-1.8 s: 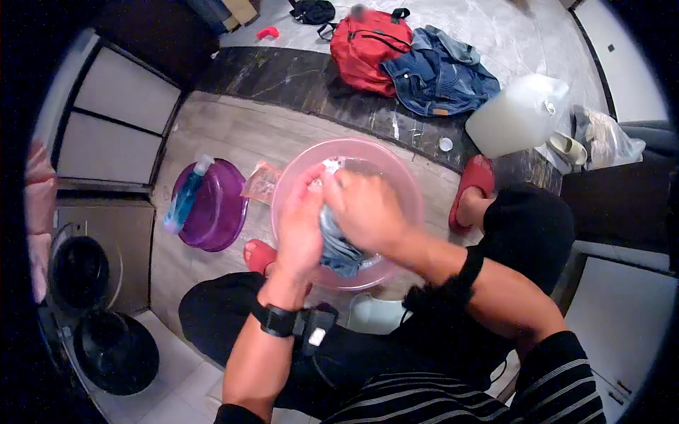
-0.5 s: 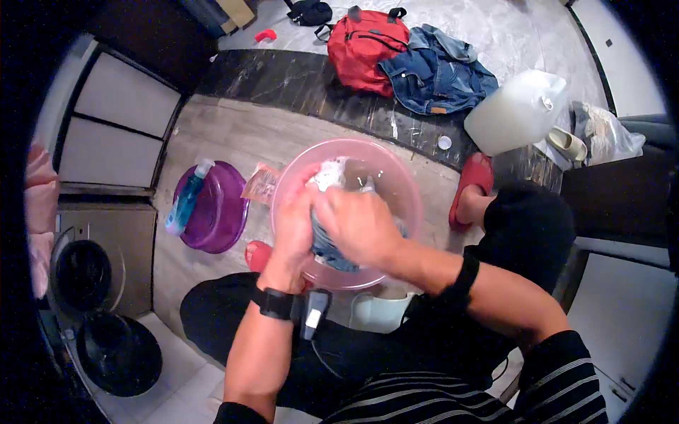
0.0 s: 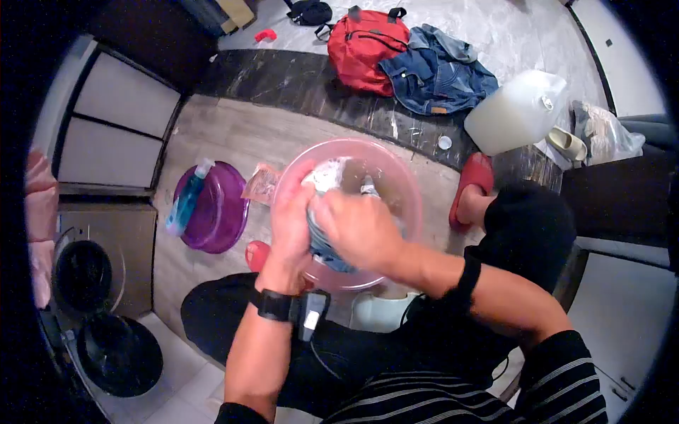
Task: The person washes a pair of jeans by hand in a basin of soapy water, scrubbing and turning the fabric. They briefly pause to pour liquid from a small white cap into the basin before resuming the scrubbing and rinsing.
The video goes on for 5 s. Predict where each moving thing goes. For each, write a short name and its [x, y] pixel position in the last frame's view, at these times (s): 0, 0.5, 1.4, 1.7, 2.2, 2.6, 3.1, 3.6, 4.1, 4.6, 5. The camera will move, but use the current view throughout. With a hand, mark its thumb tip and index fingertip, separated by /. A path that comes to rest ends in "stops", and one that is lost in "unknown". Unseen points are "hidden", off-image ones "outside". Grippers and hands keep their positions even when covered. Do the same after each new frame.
wet light blue jeans: [325, 242] [321, 242] [341, 236] [336, 238] [332, 238] [335, 219] [339, 209] [336, 224] [315, 226] [331, 205] [345, 196]
left hand: [312, 182]/[320, 163] [309, 181]/[319, 166] [315, 184]/[323, 167] [314, 184]/[321, 166] [311, 181]/[318, 162] [297, 183]/[307, 160] [339, 217]/[330, 196] [304, 188]/[331, 188] [274, 186]/[310, 179] [288, 189]/[311, 187] [348, 234]/[336, 199]
right hand: [319, 210]/[333, 210] [315, 217]/[326, 215] [328, 184]/[341, 186] [323, 190]/[337, 197] [320, 208]/[334, 202] [338, 164]/[333, 183] [339, 155]/[324, 187] [333, 159]/[321, 191] [345, 241]/[341, 197] [360, 187]/[339, 168] [351, 161]/[341, 152]

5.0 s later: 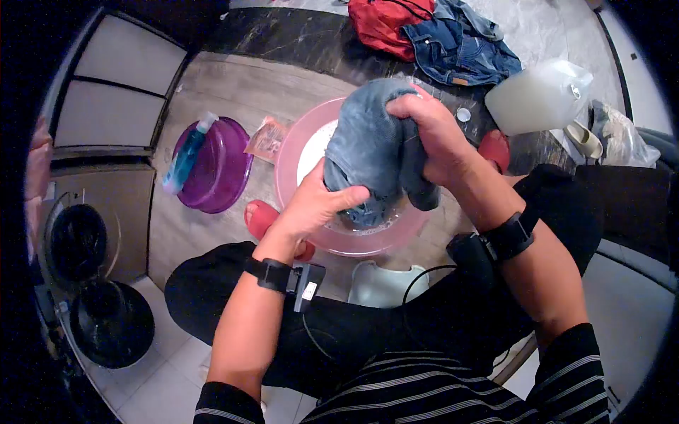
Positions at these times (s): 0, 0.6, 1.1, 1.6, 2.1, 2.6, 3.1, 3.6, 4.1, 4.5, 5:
wet light blue jeans: [371, 148] [353, 165] [336, 203] [336, 212] [350, 204] [374, 201] [365, 201] [347, 198] [355, 182] [375, 168] [376, 166]
left hand: [372, 192]/[356, 154] [301, 152]/[314, 143] [310, 140]/[341, 139] [315, 148]/[337, 141] [321, 140]/[343, 137] [342, 152]/[362, 152] [338, 147]/[357, 149] [324, 142]/[347, 141] [321, 140]/[348, 149] [362, 197]/[331, 142] [351, 165]/[347, 148]
right hand: [385, 107]/[373, 98] [394, 102]/[378, 100] [326, 186]/[327, 164] [322, 183]/[321, 162] [332, 157]/[332, 149] [351, 132]/[344, 133] [360, 124]/[355, 135] [344, 145]/[347, 139] [383, 98]/[371, 124] [396, 87]/[369, 107] [398, 90]/[371, 111]

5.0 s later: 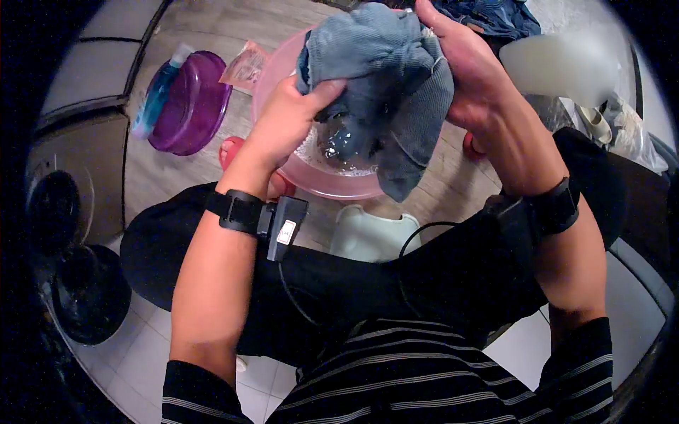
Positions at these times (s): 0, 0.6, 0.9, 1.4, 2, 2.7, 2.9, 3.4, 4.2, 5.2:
wet light blue jeans: [380, 85] [343, 92] [321, 92] [374, 68] [325, 90] [325, 90] [364, 108] [355, 111] [362, 109] [380, 67]
left hand: [345, 81]/[342, 64] [256, 52]/[307, 35] [211, 58]/[273, 30] [268, 51]/[298, 40] [282, 43]/[319, 37] [311, 41]/[341, 43] [346, 48]/[367, 55] [336, 53]/[361, 59] [335, 49]/[373, 59] [329, 84]/[334, 76]
right hand: outside/[381, 13] [403, 11]/[384, 27] [390, 107]/[369, 58] [432, 17]/[413, 23] [369, 65]/[365, 22] [327, 59]/[344, 39] [358, 28]/[351, 43] [360, 43]/[355, 42] [377, 13]/[372, 35] outside/[427, 6]

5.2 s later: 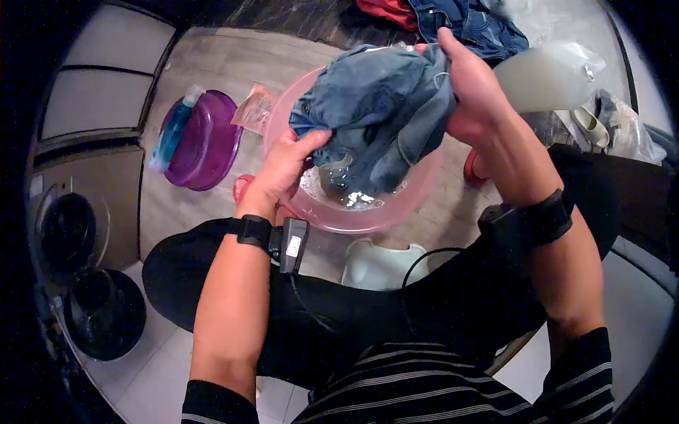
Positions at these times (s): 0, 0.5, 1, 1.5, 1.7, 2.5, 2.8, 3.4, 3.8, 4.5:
wet light blue jeans: [373, 111] [350, 126] [350, 128] [376, 154] [376, 149] [362, 185] [342, 201] [367, 112] [361, 120] [321, 154]
left hand: [330, 129]/[335, 120] [276, 112]/[303, 108] [265, 139]/[275, 121] [338, 177]/[328, 118] [354, 191]/[351, 157] [333, 119]/[363, 126] [313, 116]/[347, 119] [284, 116]/[317, 113] [297, 104]/[320, 107] [272, 98]/[318, 96]
right hand: [439, 30]/[410, 49] [428, 38]/[403, 60] [419, 66]/[390, 75] [379, 113]/[349, 127] [391, 88]/[366, 95] [342, 99]/[346, 103] [318, 130]/[328, 125] [413, 25]/[395, 42] [409, 58]/[400, 71] [337, 142]/[341, 102]

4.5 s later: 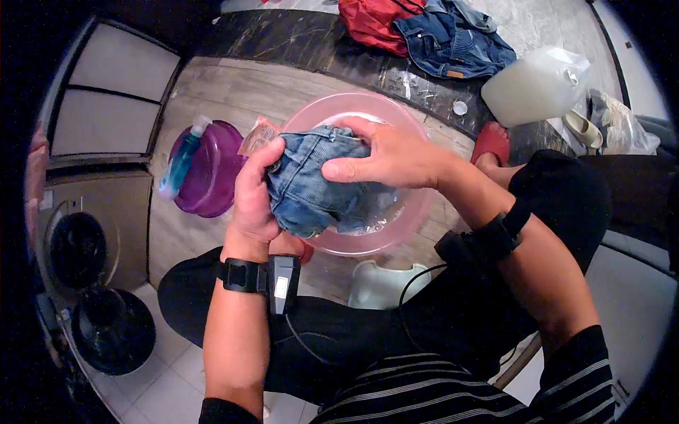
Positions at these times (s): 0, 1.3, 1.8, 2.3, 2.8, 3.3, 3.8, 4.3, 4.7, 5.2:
wet light blue jeans: [318, 185] [328, 155] [323, 149] [327, 149] [326, 146] [334, 147] [347, 178] [304, 162] [309, 145] [328, 146]
left hand: [274, 137]/[313, 134] [241, 127]/[278, 128] [239, 134]/[262, 121] [238, 124]/[265, 120] [235, 121]/[263, 117] [255, 129]/[266, 124] [345, 173]/[324, 134] [260, 120]/[302, 115] [260, 121]/[283, 115] [307, 135]/[309, 121]
right hand: [330, 175]/[334, 137] [393, 87]/[384, 94] [386, 111]/[381, 107] [383, 106]/[369, 121] [387, 102]/[366, 123] [384, 98]/[357, 119] [329, 151]/[334, 159] [335, 174]/[342, 142] [357, 136]/[351, 133] [361, 120]/[352, 116]

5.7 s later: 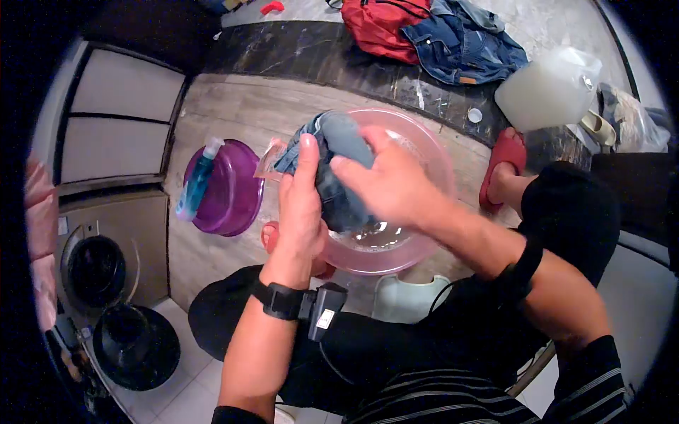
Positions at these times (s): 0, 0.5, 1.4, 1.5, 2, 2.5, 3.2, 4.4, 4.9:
wet light blue jeans: [334, 175] [346, 170] [322, 175] [340, 190] [321, 187] [345, 175] [358, 174] [357, 191] [362, 191]
left hand: [310, 140]/[328, 140] [331, 149]/[346, 152] [304, 153]/[331, 159] [307, 158]/[338, 157] [250, 155]/[309, 135] [305, 180]/[305, 146] [327, 190]/[329, 159] [338, 164]/[343, 157] [337, 179]/[307, 164]
right hand: [338, 164]/[350, 146] [354, 149]/[363, 128] [327, 175]/[336, 142] [334, 156]/[345, 129] [359, 191]/[358, 167] [390, 168]/[370, 148] [386, 142]/[379, 137] [353, 141]/[360, 129] [365, 173]/[370, 139]

